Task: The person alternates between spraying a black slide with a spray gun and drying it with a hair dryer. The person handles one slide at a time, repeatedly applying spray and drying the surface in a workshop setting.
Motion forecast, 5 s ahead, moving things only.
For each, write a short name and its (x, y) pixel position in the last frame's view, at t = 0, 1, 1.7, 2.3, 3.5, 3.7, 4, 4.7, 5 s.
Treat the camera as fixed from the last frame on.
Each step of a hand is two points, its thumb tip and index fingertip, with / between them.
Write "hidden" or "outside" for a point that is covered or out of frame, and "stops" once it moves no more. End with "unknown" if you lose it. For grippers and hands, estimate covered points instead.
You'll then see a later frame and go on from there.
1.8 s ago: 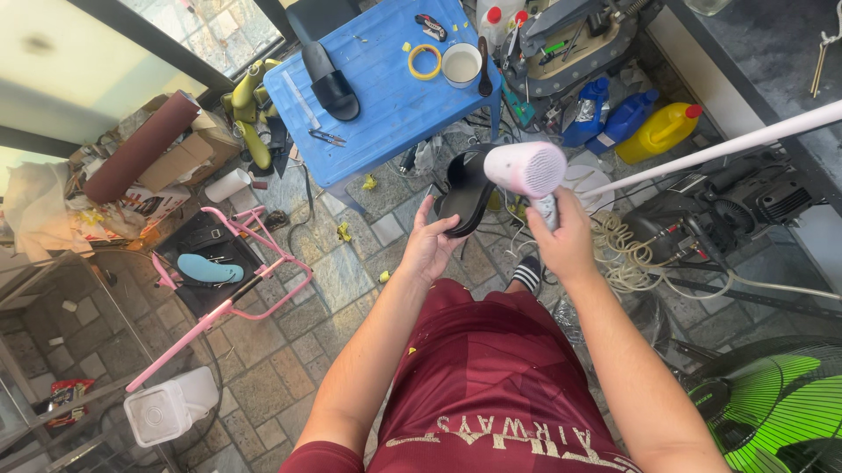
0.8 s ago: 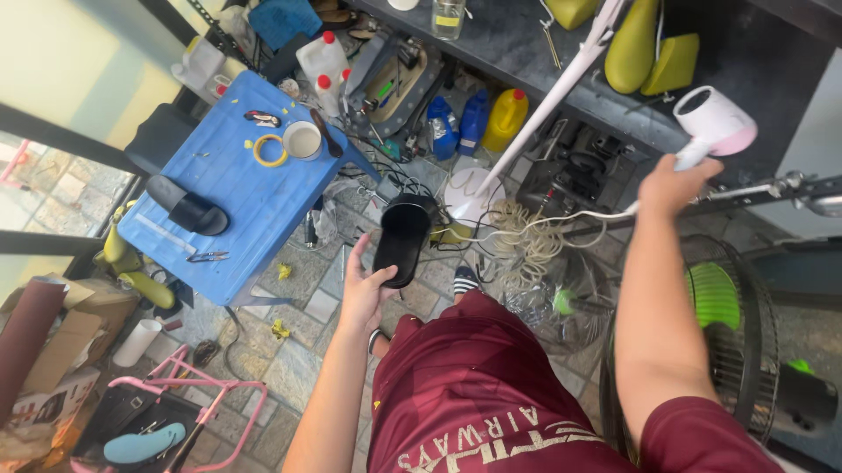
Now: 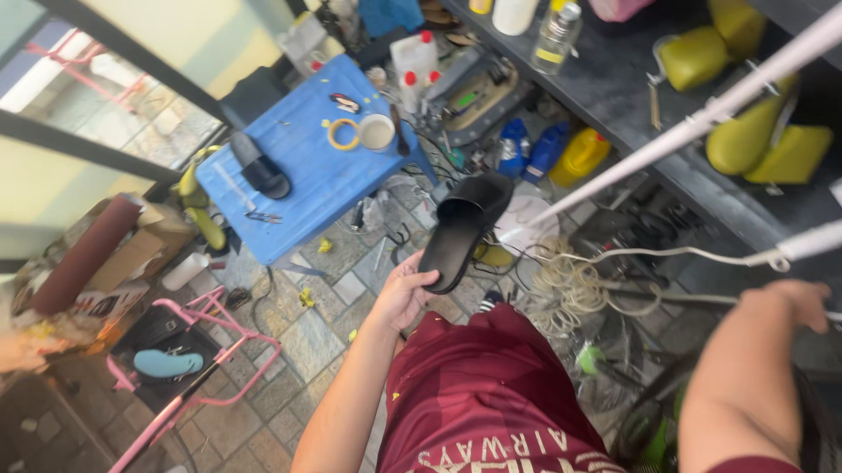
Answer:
black slide sandal: (464, 231) (415, 240) (419, 228) stops
metal spray gun with cup: hidden hidden (449, 230) (441, 226) (442, 224) (437, 227) (442, 226) (441, 228) (432, 235)
left hand: (436, 270)/(441, 244) (395, 253)/(394, 239) (408, 240)/(412, 233) (405, 238)/(407, 231) (408, 242)/(404, 231) (408, 242)/(409, 233) (407, 244)/(406, 233) (406, 246)/(402, 232) (412, 246)/(396, 232)
right hand: (830, 293)/(811, 321) (752, 287)/(778, 283) (446, 254)/(448, 245) (441, 249)/(448, 244) (441, 247)/(448, 244) (441, 250)/(447, 244) (440, 248)/(447, 246) (442, 251)/(449, 248) (437, 258)/(445, 250)

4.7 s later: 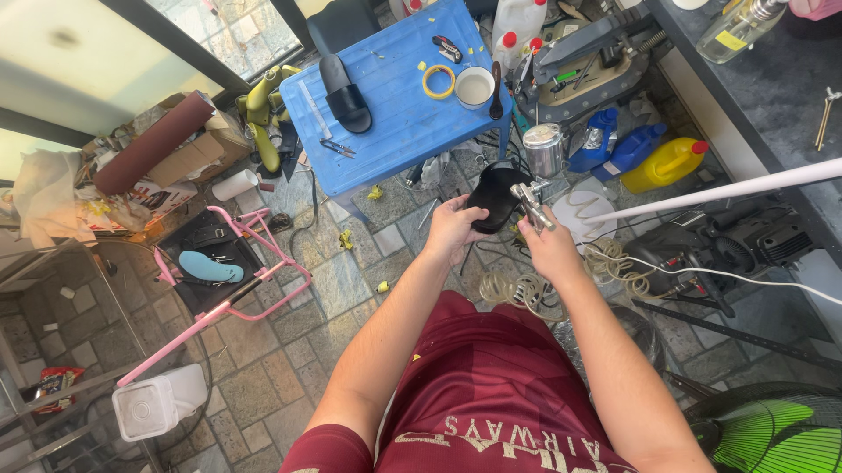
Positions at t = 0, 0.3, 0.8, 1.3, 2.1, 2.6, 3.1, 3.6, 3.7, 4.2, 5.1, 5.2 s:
black slide sandal: (496, 198) (495, 196) (481, 175) (478, 159) (477, 160) (479, 162) (479, 164) (474, 188) (473, 182) (478, 207) (471, 181) (469, 183)
metal spray gun with cup: (533, 198) (523, 203) (544, 201) (522, 192) (529, 192) (523, 194) (520, 184) (537, 197) (569, 199) (604, 183) (589, 202) (588, 202)
left hand: (484, 210)/(478, 195) (490, 211)/(470, 194) (480, 214)/(456, 183) (471, 216)/(452, 173) (469, 218)/(448, 175) (470, 219)/(449, 176) (472, 220)/(450, 178) (455, 203)/(430, 175) (435, 200)/(415, 174) (413, 196)/(415, 175) (444, 215)/(475, 187) (429, 207)/(467, 183)
right hand: (522, 223)/(528, 221) (516, 228)/(525, 222) (529, 223)/(533, 216) (514, 218)/(523, 217) (514, 215)/(517, 218) (508, 218)/(515, 219) (501, 204)/(507, 207) (521, 216)/(520, 210) (545, 215)/(544, 211) (552, 209)/(576, 194) (531, 213)/(554, 209) (531, 212)/(553, 208)

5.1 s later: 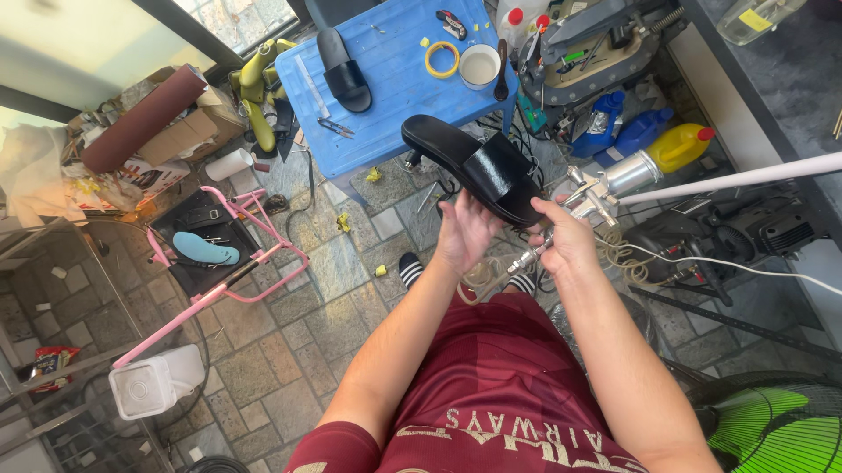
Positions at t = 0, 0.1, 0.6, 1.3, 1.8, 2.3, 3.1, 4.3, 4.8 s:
black slide sandal: (476, 168) (474, 170) (475, 178) (464, 188) (475, 185) (458, 181) (454, 186) (463, 185) (463, 182)
metal spray gun with cup: (597, 192) (597, 192) (597, 195) (565, 192) (592, 189) (557, 196) (536, 207) (545, 206) (539, 213)
left hand: (448, 204)/(479, 175) (432, 195)/(471, 170) (426, 164)/(467, 150) (419, 171)/(454, 174) (424, 170)/(455, 174) (413, 172)/(439, 179) (413, 172)/(433, 173) (418, 171)/(452, 193) (418, 172)/(457, 198)
right hand: (537, 202)/(560, 198) (537, 202)/(560, 198) (538, 205)/(559, 200) (519, 220)/(534, 208) (524, 214)/(554, 195) (541, 211)/(536, 212) (525, 227)/(531, 226) stops

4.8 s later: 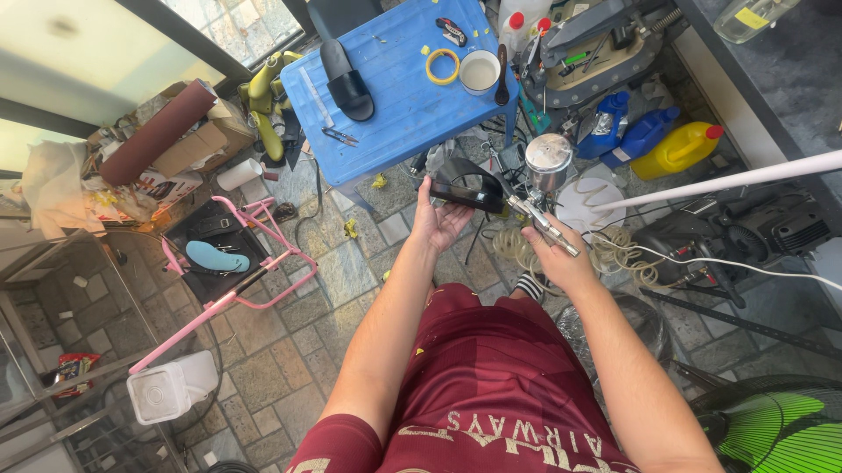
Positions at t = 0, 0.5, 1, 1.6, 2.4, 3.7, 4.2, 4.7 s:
black slide sandal: (467, 187) (471, 189) (470, 191) (473, 196) (475, 200) (479, 191) (487, 199) (496, 195)
metal spray gun with cup: (542, 217) (536, 213) (529, 211) (525, 210) (519, 211) outside hidden hidden
left hand: (422, 177)/(463, 202) (429, 177)/(473, 201) (432, 177)/(476, 201) (436, 179)/(478, 204) (436, 177)/(470, 195) (443, 172)/(465, 175) (455, 188)/(462, 177) (474, 193)/(471, 165)
right hand: (524, 229)/(530, 232) (516, 225)/(520, 225) (511, 226)/(516, 231) (508, 227)/(513, 234) (506, 232)/(510, 239) outside outside outside

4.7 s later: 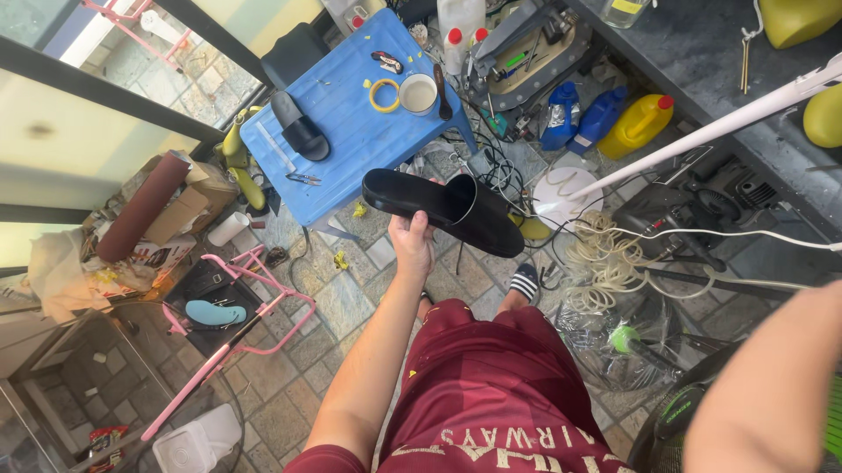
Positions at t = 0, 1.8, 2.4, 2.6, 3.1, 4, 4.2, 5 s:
black slide sandal: (443, 210) (470, 212) (456, 216) (456, 221) (449, 199) stops
white and pink hair dryer: hidden hidden (592, 230) (498, 221) (458, 234) (451, 244) stops
left hand: (420, 212)/(417, 186) (460, 249)/(461, 230) (445, 237)/(447, 231) stops
right hand: outside outside (563, 235)/(579, 213) (513, 244)/(515, 214) (489, 251)/(485, 222) (485, 260)/(481, 232) stops

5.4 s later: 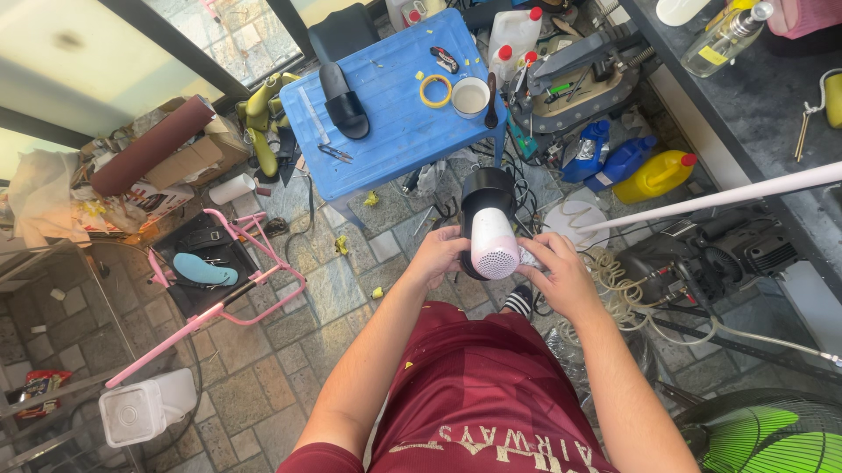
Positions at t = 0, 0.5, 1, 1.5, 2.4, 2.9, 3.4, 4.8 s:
black slide sandal: (484, 205) (484, 206) (485, 205) (484, 204) (478, 215) (471, 219) stops
white and pink hair dryer: (495, 244) (495, 244) (495, 245) (495, 244) (567, 191) (552, 167) (537, 168) (518, 228)
left hand: (473, 241)/(478, 232) (473, 241)/(477, 231) (473, 241)/(478, 232) (472, 242)/(474, 230) (455, 257)/(457, 231) (445, 259)/(443, 235) (447, 259)/(445, 236) (460, 249)/(464, 233)
right hand: (518, 271)/(520, 242) (518, 270)/(520, 242) (518, 272)/(520, 243) (516, 270)/(517, 243) (575, 224)/(575, 211) (557, 200)/(579, 179) (544, 200)/(562, 181) (534, 251)/(538, 226)

